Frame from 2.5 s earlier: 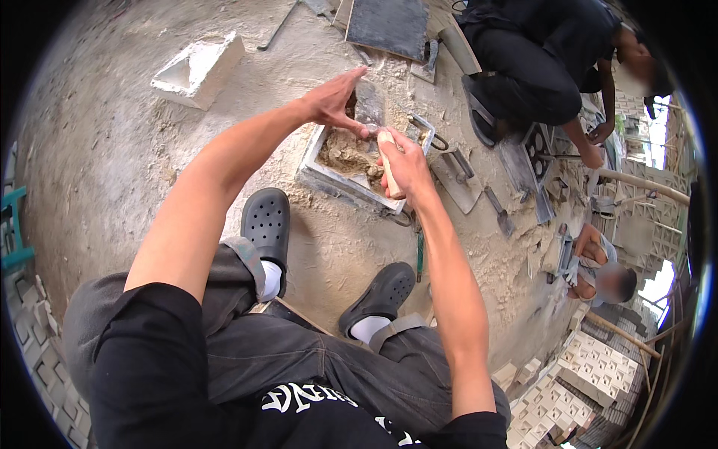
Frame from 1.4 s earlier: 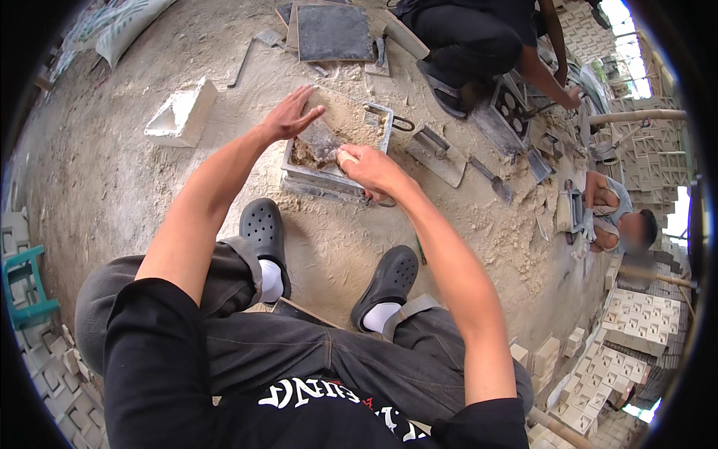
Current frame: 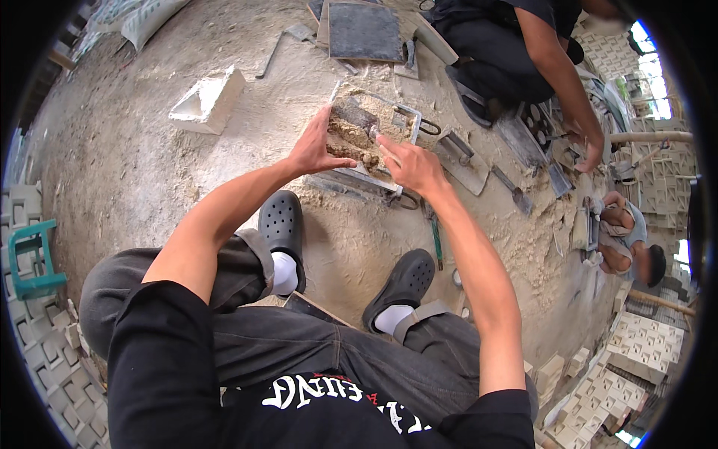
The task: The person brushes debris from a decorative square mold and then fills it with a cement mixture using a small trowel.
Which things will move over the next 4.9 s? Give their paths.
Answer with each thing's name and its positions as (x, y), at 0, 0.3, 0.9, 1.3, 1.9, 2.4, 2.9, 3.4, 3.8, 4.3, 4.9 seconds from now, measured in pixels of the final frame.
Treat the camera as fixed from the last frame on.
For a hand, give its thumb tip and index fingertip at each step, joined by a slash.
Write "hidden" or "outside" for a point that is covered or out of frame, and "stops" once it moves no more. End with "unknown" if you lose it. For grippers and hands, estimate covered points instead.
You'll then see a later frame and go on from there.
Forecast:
small trowel with wooden handle: (368, 127) (370, 150) (405, 143) (392, 162) (363, 158) (374, 143) (401, 139) (394, 162) (393, 160) (414, 150) (387, 132)
left hand: (354, 167)/(326, 104) (349, 182)/(322, 119) (362, 172)/(355, 117) (355, 180)/(347, 113) (335, 174)/(322, 114) (365, 154)/(333, 110) (363, 192)/(372, 150) (353, 153)/(344, 115) (363, 155)/(352, 111) (372, 158)/(369, 149) (353, 89)/(350, 73)
right hand: (388, 158)/(381, 136) (392, 185)/(377, 164) (418, 187)/(416, 162) (406, 195)/(407, 170) (373, 195)/(371, 170) (382, 177)/(381, 153) (415, 173)/(410, 150) (409, 196)/(402, 173) (409, 192)/(404, 170) (422, 184)/(421, 162) (389, 165)/(389, 144)

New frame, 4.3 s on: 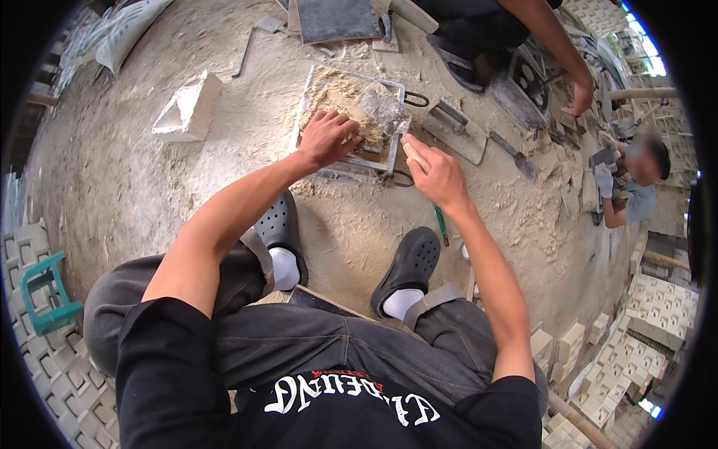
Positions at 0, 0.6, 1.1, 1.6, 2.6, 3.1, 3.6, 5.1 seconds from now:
small trowel with wooden handle: (397, 125) (366, 110) (379, 112) (412, 117) (423, 128) (429, 130) (400, 128) (405, 95)
left hand: (356, 139)/(353, 130) (327, 72)/(323, 57) (347, 92)/(352, 75) (365, 98)/(355, 69) (409, 109)/(410, 80) (394, 121)/(394, 83) unknown
right hand: (411, 159)/(406, 136) (373, 144)/(370, 122) (380, 142)/(384, 121) (417, 129)/(421, 121) (432, 142)/(433, 133) (438, 145)/(439, 136) (408, 139)/(409, 128) (424, 117)/(418, 99)

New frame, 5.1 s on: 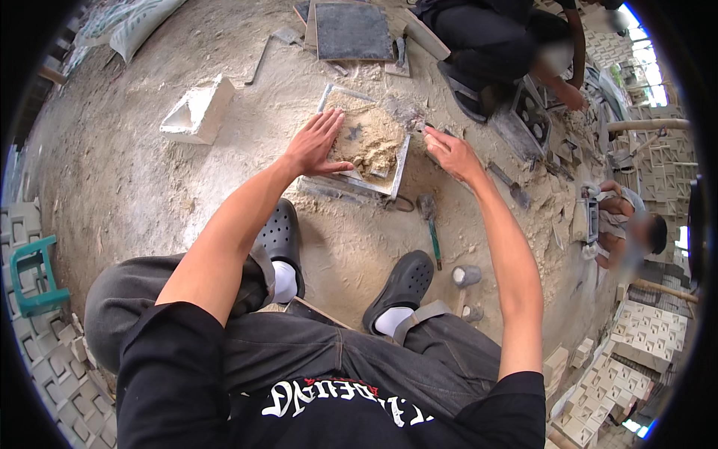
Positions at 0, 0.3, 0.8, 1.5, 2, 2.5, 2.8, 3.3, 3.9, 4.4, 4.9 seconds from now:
small trowel with wooden handle: (415, 122) (398, 133) (393, 154) (417, 162) (413, 167) (405, 175) (399, 177) (404, 171) (420, 164) (415, 162) (413, 160)
left hand: (352, 168)/(341, 112) (353, 178)/(340, 115) (370, 194)/(341, 135) (398, 200)/(384, 143) (383, 202)/(384, 146) (362, 190)/(355, 132) (359, 184)/(347, 131) (353, 168)/(347, 156) (347, 164)/(343, 159) (349, 146)/(349, 148) (340, 143)/(356, 137)
right hand: (431, 146)/(427, 128) (419, 161)/(411, 141) (417, 186)/(407, 166) (417, 195)/(424, 174) (415, 202)/(422, 181) (419, 214)/(416, 193) (417, 214)/(413, 194) (418, 213)/(417, 191) (426, 204)/(429, 182) (418, 203)/(422, 182) (416, 196)/(420, 174)

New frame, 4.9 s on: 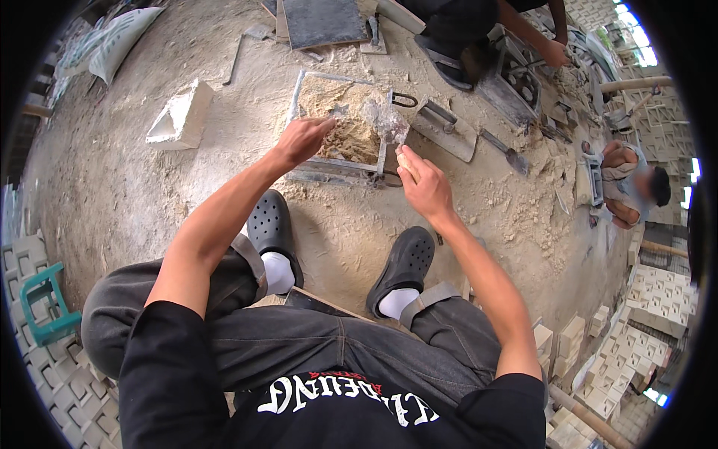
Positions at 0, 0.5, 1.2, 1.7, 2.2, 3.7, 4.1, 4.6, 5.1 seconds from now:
small trowel with wooden handle: (396, 134) (367, 140) (347, 132) (338, 139) (407, 135) (389, 112) (377, 114) (361, 93) (346, 87)
left hand: (321, 127)/(336, 118) (316, 135)/(321, 119) (309, 160)/(290, 112) (315, 165)/(288, 117) (354, 184)/(343, 131) (337, 159)/(319, 111) (347, 157)/(321, 112) (325, 136)/(279, 109) (327, 141)/(282, 109)
right hand: (403, 169)/(405, 147) (375, 171)/(373, 149) (365, 157)/(359, 138) (362, 164)/(353, 145) (427, 167)/(421, 146) (407, 128)/(403, 117) (399, 127)/(395, 118) (373, 101)/(372, 94) (364, 96)/(361, 86)

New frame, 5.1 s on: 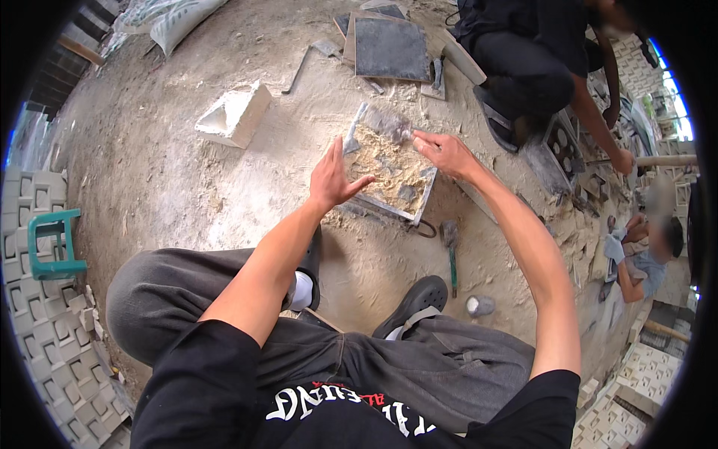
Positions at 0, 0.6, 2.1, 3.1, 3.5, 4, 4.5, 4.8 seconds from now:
small trowel with wooden handle: (403, 131) (394, 157) (473, 183) (479, 165) (439, 141) (400, 119) (373, 168) (399, 174)
left hand: (374, 179)/(337, 136) (372, 187)/(340, 137) (409, 192)/(406, 145) (429, 160)/(425, 127) (368, 154)/(337, 130) (376, 159)/(360, 133) (307, 142)/(305, 132) (330, 150)/(323, 137)
right hand: (418, 145)/(417, 132) (421, 177)/(409, 163) (483, 205)/(483, 188) (482, 184)/(482, 175) (445, 153)/(444, 143) (409, 130)/(406, 123) (401, 187)/(390, 175) (417, 197)/(408, 179)

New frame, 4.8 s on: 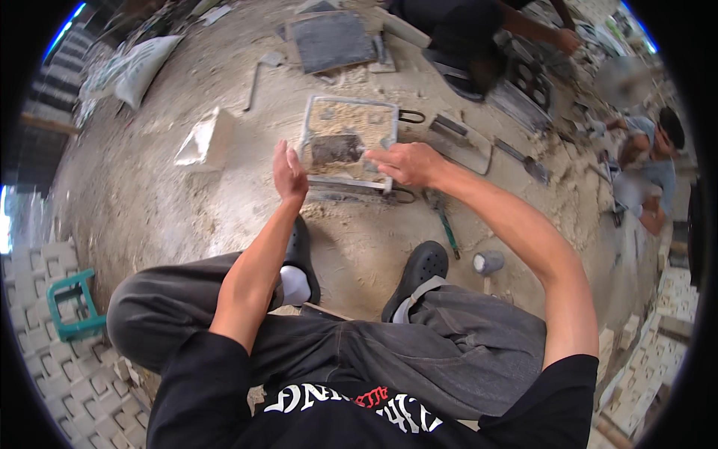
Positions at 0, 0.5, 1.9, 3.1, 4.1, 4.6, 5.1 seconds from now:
small trowel with wooden handle: (356, 150) (498, 200) (561, 205) (386, 140) (377, 168) (384, 123) (419, 134)
left hand: (291, 150)/(283, 140) (366, 153)/(353, 121) unknown
right hand: (380, 166)/(367, 152) (503, 214)/(505, 208) (560, 210)/(558, 213) (406, 165)/(404, 146) (403, 192)/(395, 171) (399, 153)/(401, 134) (436, 156)/(434, 133)

